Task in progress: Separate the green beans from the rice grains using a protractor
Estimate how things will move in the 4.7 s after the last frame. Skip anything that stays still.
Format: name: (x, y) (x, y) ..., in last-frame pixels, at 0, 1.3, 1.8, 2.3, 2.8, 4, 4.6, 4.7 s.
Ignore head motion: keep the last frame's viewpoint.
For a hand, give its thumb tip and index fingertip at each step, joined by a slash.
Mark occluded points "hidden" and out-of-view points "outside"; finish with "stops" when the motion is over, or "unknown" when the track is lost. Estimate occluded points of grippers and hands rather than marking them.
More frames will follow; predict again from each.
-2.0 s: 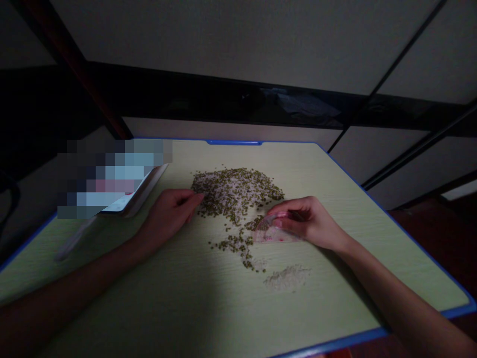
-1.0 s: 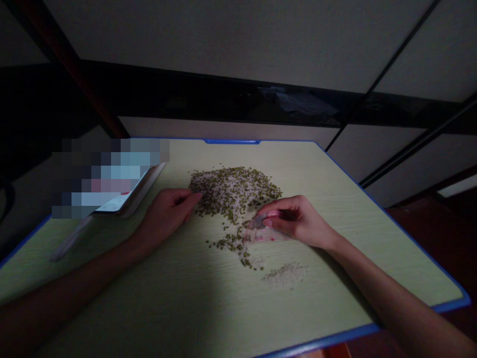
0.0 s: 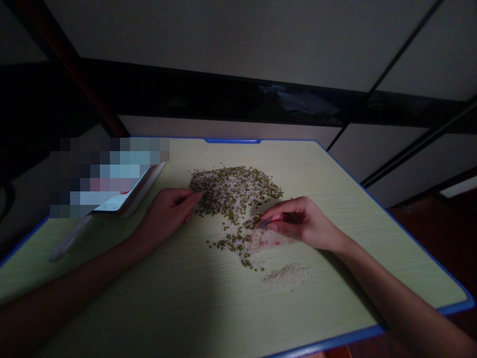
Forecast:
clear pink protractor: (270, 236) (272, 233) (265, 233) (268, 238) (268, 241) (269, 248) stops
right hand: (267, 229)/(259, 226) (268, 229)/(259, 223) (263, 227)/(254, 223) (266, 231)/(258, 226) (265, 232)/(256, 227) (265, 239)/(257, 236) stops

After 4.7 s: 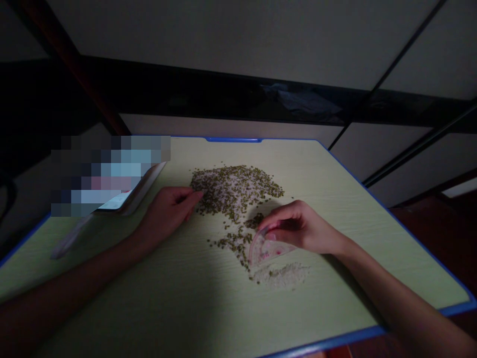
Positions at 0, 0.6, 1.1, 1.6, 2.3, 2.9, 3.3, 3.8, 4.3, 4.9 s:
clear pink protractor: (268, 251) (264, 245) (268, 252) (266, 250) (264, 252) (267, 260) (266, 257) (266, 262) (262, 269) (261, 258)
right hand: (265, 240)/(256, 238) (261, 237)/(252, 233) (264, 242)/(255, 239) (264, 241)/(254, 237) (262, 242)/(251, 239) (265, 249)/(255, 249) (262, 246)/(252, 244) (264, 252)/(254, 251) (259, 257)/(247, 255) (260, 246)/(247, 243)

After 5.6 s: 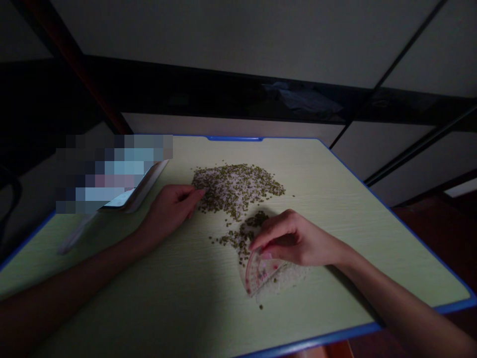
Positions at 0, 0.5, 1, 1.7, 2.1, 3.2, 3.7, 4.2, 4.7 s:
clear pink protractor: (262, 271) (255, 245) (285, 261) (278, 251) (282, 254) (273, 231) (278, 227) (267, 264) (264, 280)
right hand: (260, 258)/(249, 256) (257, 237)/(247, 234) (286, 247)/(276, 252) (280, 239)/(268, 241) (281, 243)/(270, 244) (279, 222)/(268, 218) (281, 221)/(272, 218) (270, 252)/(259, 252) (273, 270)/(261, 275)

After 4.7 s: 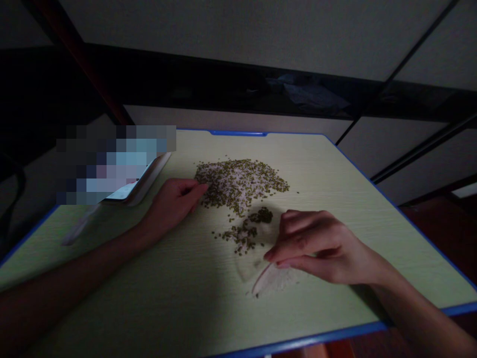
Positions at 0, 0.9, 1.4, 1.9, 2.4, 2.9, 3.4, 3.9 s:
clear pink protractor: (268, 275) (264, 254) (261, 276) (273, 308) (266, 302) (310, 283) (332, 263) (330, 276)
small pile of white rice: (282, 277) (282, 277) (282, 277) hidden hidden hidden (320, 299) (325, 308)
right hand: (278, 266)/(265, 270) (274, 252)/(260, 255) (268, 262)/(255, 263) (320, 339)/(285, 344) (290, 349)/(267, 333) (332, 292)/(315, 312) (363, 275)/(335, 281) (346, 294)/(305, 278)

